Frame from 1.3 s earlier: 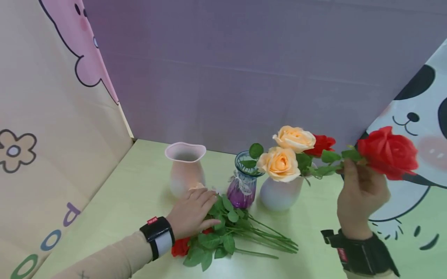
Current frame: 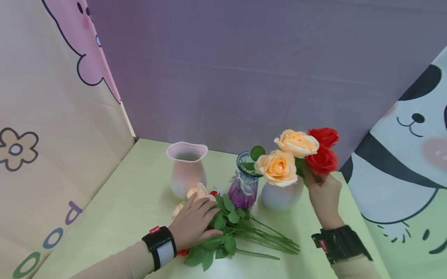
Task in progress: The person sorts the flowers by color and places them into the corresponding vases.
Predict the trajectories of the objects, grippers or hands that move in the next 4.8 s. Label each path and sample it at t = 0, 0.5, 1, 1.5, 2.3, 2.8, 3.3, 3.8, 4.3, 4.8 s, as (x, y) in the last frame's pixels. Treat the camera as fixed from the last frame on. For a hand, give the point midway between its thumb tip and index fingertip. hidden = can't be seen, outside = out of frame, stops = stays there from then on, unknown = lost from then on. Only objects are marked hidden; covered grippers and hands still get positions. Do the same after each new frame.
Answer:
red rose: (322, 160) (313, 163) (312, 166) (310, 170) stops
peach rose: (198, 192) (198, 192) (198, 192) (198, 192) (198, 192) (198, 192) (197, 197) (197, 195) (194, 185) (210, 155)
left hand: (222, 221) (223, 221) (216, 214) (205, 212) (196, 216) (194, 215) (191, 218) (191, 219) (191, 214) (195, 208)
right hand: (307, 168) (306, 174) (307, 176) (289, 183) (249, 212) (235, 220) (236, 222) (236, 222) (235, 211) (242, 191)

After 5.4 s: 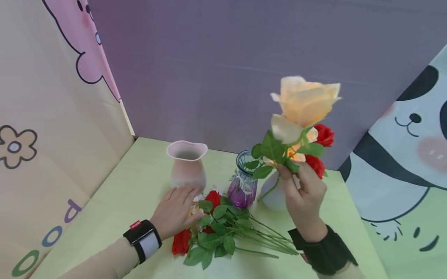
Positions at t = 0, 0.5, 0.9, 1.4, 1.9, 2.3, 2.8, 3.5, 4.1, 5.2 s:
peach rose: (305, 105) (413, 89) (392, 112) (335, 144) (299, 147) (286, 154) (280, 159) (267, 154) stops
peach rose: (195, 208) (195, 208) (195, 208) (195, 208) (195, 208) (195, 208) (195, 208) (195, 208) (195, 208) (179, 211)
right hand: (282, 166) (312, 151) (306, 157) (281, 167) (270, 168) (264, 170) (261, 176) (257, 189) (235, 218) (230, 228)

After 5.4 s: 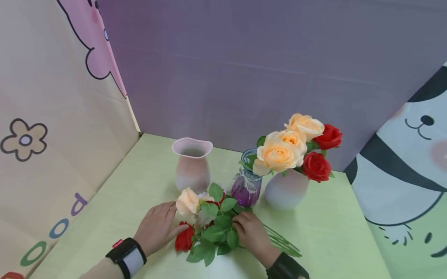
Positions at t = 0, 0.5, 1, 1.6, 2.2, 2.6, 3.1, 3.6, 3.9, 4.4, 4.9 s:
peach rose: (188, 202) (184, 192) (199, 166) (247, 125) (335, 81) (405, 78) (425, 70) (379, 106) (343, 135) (306, 158) (302, 163)
left hand: (183, 214) (186, 213) (191, 207) (198, 203) (204, 199) (207, 198) (211, 196) (211, 198) (211, 201) stops
right hand: (234, 223) (233, 214) (241, 198) (263, 177) (293, 153) (310, 146) (325, 137) (299, 154) (281, 163) (266, 168) (266, 177)

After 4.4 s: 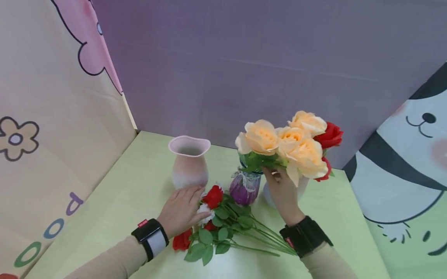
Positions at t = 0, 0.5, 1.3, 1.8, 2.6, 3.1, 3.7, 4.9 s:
peach rose: (306, 157) (302, 162) (292, 165) stops
red rose: (182, 240) (182, 240) (182, 240) (182, 240) (182, 240) (183, 245) (183, 254) (251, 185)
left hand: (209, 201) (206, 201) (201, 201) (192, 202) (187, 214) (186, 212) (187, 206) (196, 199)
right hand: (265, 167) (265, 176) (263, 176) (244, 201) (221, 242) (224, 249) (226, 248) (263, 202)

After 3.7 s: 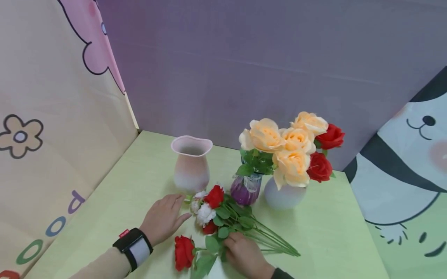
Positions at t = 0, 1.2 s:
red rose: (184, 253) (254, 184)
left hand: (189, 205) (198, 199)
right hand: (227, 248) (265, 202)

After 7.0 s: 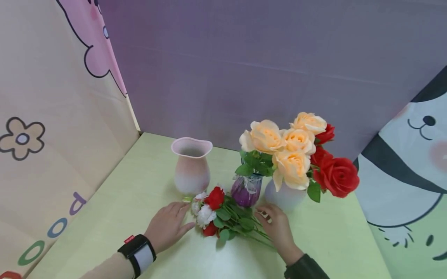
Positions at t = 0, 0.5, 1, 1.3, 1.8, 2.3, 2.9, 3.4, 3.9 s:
red rose: (215, 198) (215, 198) (216, 200) (216, 198) (222, 181) (278, 173) (411, 182) (438, 201) hidden
left hand: (193, 214) (194, 219) (195, 221) (195, 219) (197, 213) (199, 203) (201, 190) (206, 196) (210, 203)
right hand: (256, 212) (245, 225) (244, 228) (245, 227) (249, 213) (285, 201) (345, 188) (375, 190) unknown

